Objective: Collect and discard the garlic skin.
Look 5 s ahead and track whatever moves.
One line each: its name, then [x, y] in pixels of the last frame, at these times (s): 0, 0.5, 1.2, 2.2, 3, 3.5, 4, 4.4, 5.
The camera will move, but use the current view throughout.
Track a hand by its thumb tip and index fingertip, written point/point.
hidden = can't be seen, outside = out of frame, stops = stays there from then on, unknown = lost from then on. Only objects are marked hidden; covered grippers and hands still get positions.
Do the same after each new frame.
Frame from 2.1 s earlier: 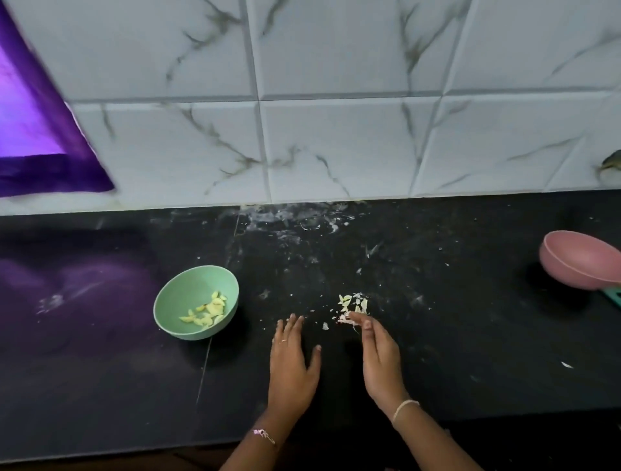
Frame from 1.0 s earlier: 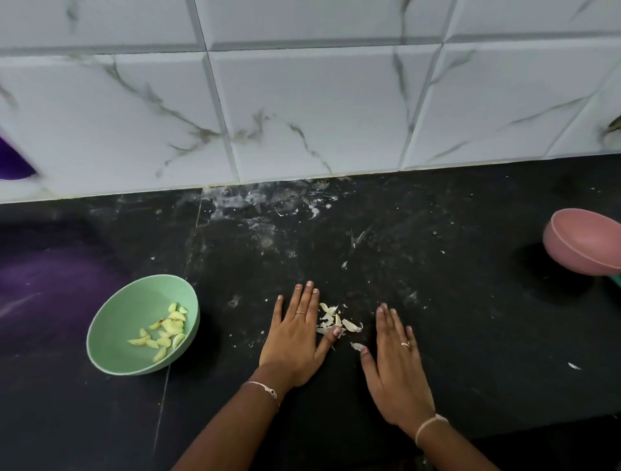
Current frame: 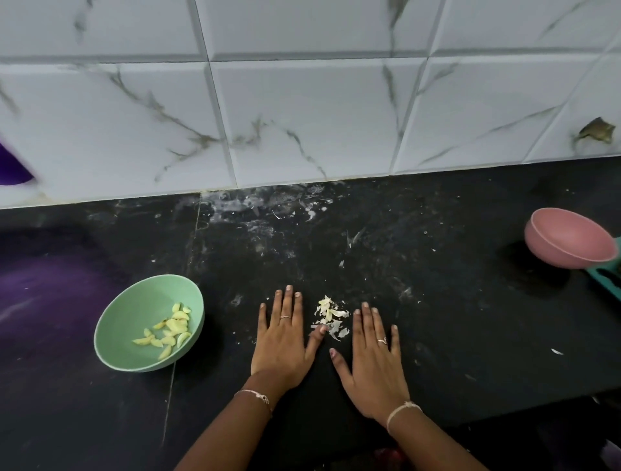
pile of garlic skins: [331, 318] [326, 316] [326, 321] [330, 311] [318, 319] [321, 317] [317, 318] [312, 313] [317, 324]
left hand: [321, 325]/[296, 288] [298, 315]/[301, 305] [290, 312]/[293, 306] [235, 337]/[235, 313] [297, 325]/[290, 302] [301, 325]/[287, 302] [297, 323]/[281, 301] [289, 323]/[276, 301] [254, 308]/[281, 299]
right hand: [333, 346]/[360, 314] [331, 319]/[353, 284] [323, 346]/[349, 314] [284, 337]/[304, 292] [305, 342]/[330, 295] [313, 322]/[334, 291] [306, 332]/[335, 294] [309, 335]/[296, 307] [326, 321]/[311, 318]

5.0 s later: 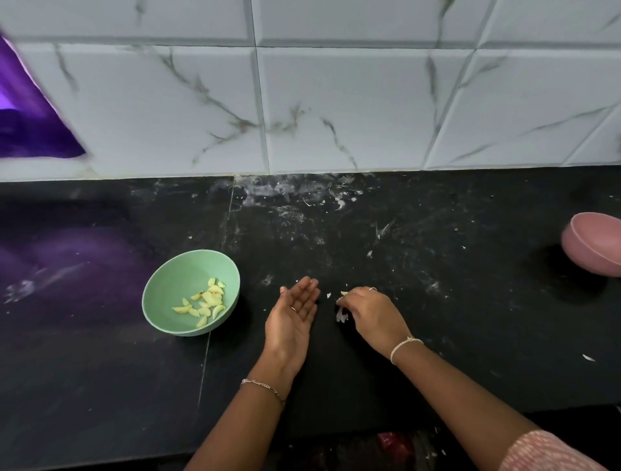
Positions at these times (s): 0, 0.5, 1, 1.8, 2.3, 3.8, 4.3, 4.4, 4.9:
pile of garlic skins: [343, 309] [317, 312] [310, 318] [313, 318] [309, 318] [264, 330] [254, 340] [247, 349] [224, 372]
left hand: [286, 287]/[312, 282] [306, 289]/[330, 285] [307, 291]/[327, 286] [309, 291]/[329, 284] [302, 292]/[316, 287] [262, 301]/[254, 313] [256, 304]/[242, 323] [249, 311]/[234, 331] [226, 330]/[210, 351]
right hand: [352, 307]/[338, 303] [311, 309]/[307, 307] [311, 298]/[307, 291] [314, 301]/[310, 294] [303, 280]/[319, 288] [341, 306]/[344, 273] [261, 381]/[261, 335] [282, 352]/[292, 314] [258, 377]/[260, 333]

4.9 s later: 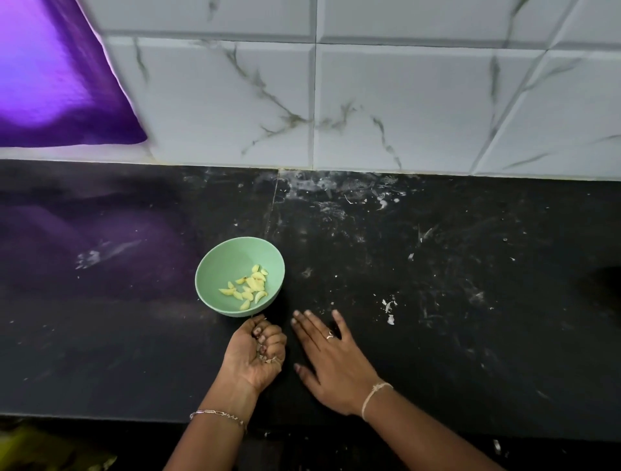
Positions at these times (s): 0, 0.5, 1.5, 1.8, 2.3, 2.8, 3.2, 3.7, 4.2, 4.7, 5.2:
pile of garlic skins: [265, 354] [267, 355] [324, 316] [327, 313] [331, 310] [333, 313] [329, 315] [325, 316] stops
left hand: [267, 316]/[254, 334] [268, 317]/[256, 336] [324, 296]/[326, 294] [328, 293]/[332, 289] [332, 290]/[337, 286] [333, 291]/[339, 287] [330, 293]/[335, 289] stops
right hand: [295, 365]/[298, 323] [334, 305]/[365, 270] [367, 353]/[364, 312] [376, 328]/[371, 296] [367, 316]/[377, 288] [397, 319]/[396, 282] [368, 325]/[399, 309] [389, 313]/[389, 281] [387, 308]/[381, 281] [375, 331]/[382, 304] [374, 317]/[365, 296]

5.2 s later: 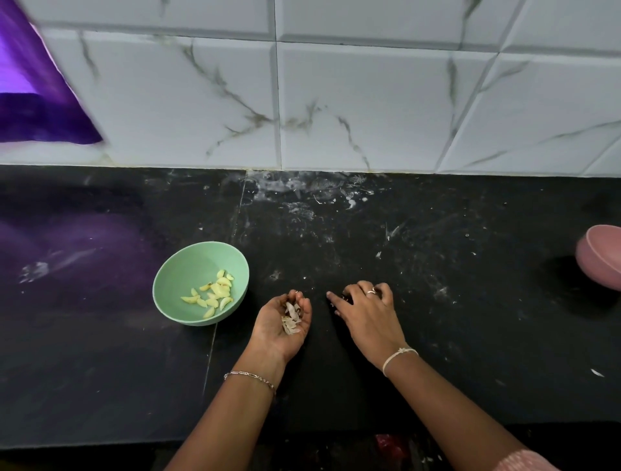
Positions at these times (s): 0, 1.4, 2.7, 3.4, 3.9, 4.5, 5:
pile of garlic skins: [291, 318] [303, 314] [270, 329] [243, 343] [235, 355] [239, 353] [247, 349]
left hand: [292, 295]/[297, 290] [306, 290]/[319, 281] [270, 306]/[267, 307] [249, 320]/[241, 328] [240, 329]/[230, 340] [244, 327]/[235, 337] [252, 322]/[245, 332]
right hand: [343, 317]/[333, 296] [310, 295]/[306, 285] [314, 385]/[303, 349] [345, 312]/[347, 310] [335, 310]/[327, 298] [300, 334]/[321, 290] [268, 372]/[278, 331]

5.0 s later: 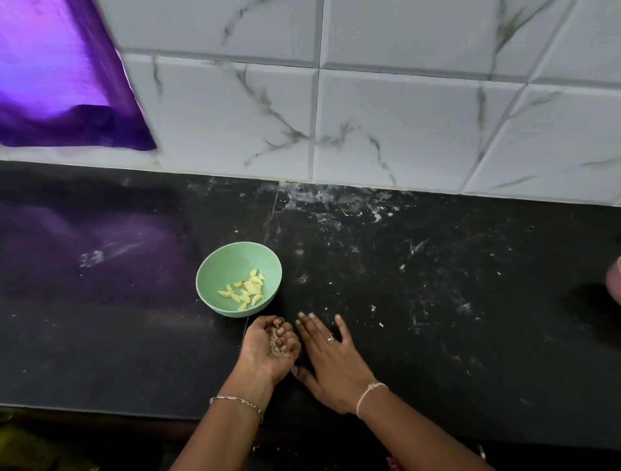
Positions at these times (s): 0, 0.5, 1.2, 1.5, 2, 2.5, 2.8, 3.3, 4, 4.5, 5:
pile of garlic skins: [277, 343] [287, 339] [305, 336] [310, 332] [312, 330] [310, 327] [312, 326] [313, 325] [322, 320] [332, 321] [332, 320]
left hand: [281, 318]/[276, 326] [292, 317]/[287, 323] [310, 314]/[305, 317] [316, 311]/[312, 315] [317, 310]/[313, 314] [317, 307]/[314, 311] [319, 306]/[316, 309] [320, 306]/[316, 308] [328, 302]/[328, 301] [340, 299]/[351, 295] [342, 299]/[360, 295]
right hand: [294, 367]/[304, 331] [345, 322]/[368, 287] [376, 339]/[398, 302] [353, 341]/[386, 333] [383, 324]/[382, 294] [390, 313]/[382, 302] [374, 304]/[377, 306] [380, 335]/[370, 320] [361, 295]/[365, 282] [335, 306]/[337, 286] [336, 318]/[333, 305]

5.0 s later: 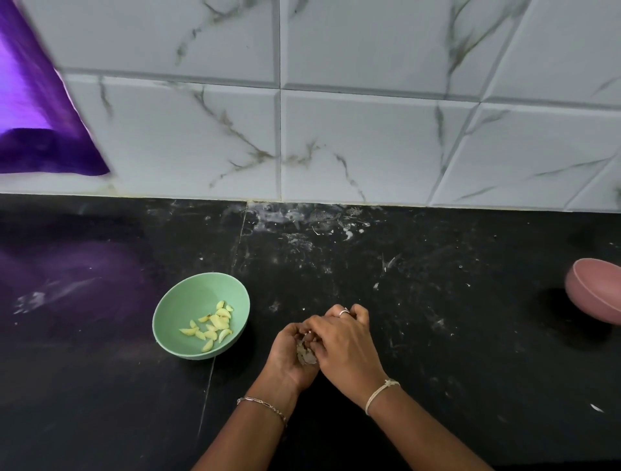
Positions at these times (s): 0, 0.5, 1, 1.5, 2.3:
left hand: [315, 328]/[334, 323] [301, 329]/[304, 326] [297, 333]/[300, 329] stops
right hand: [309, 350]/[305, 337] [365, 330]/[363, 312] [346, 359]/[349, 338] [352, 343]/[348, 323] [354, 360]/[343, 342]

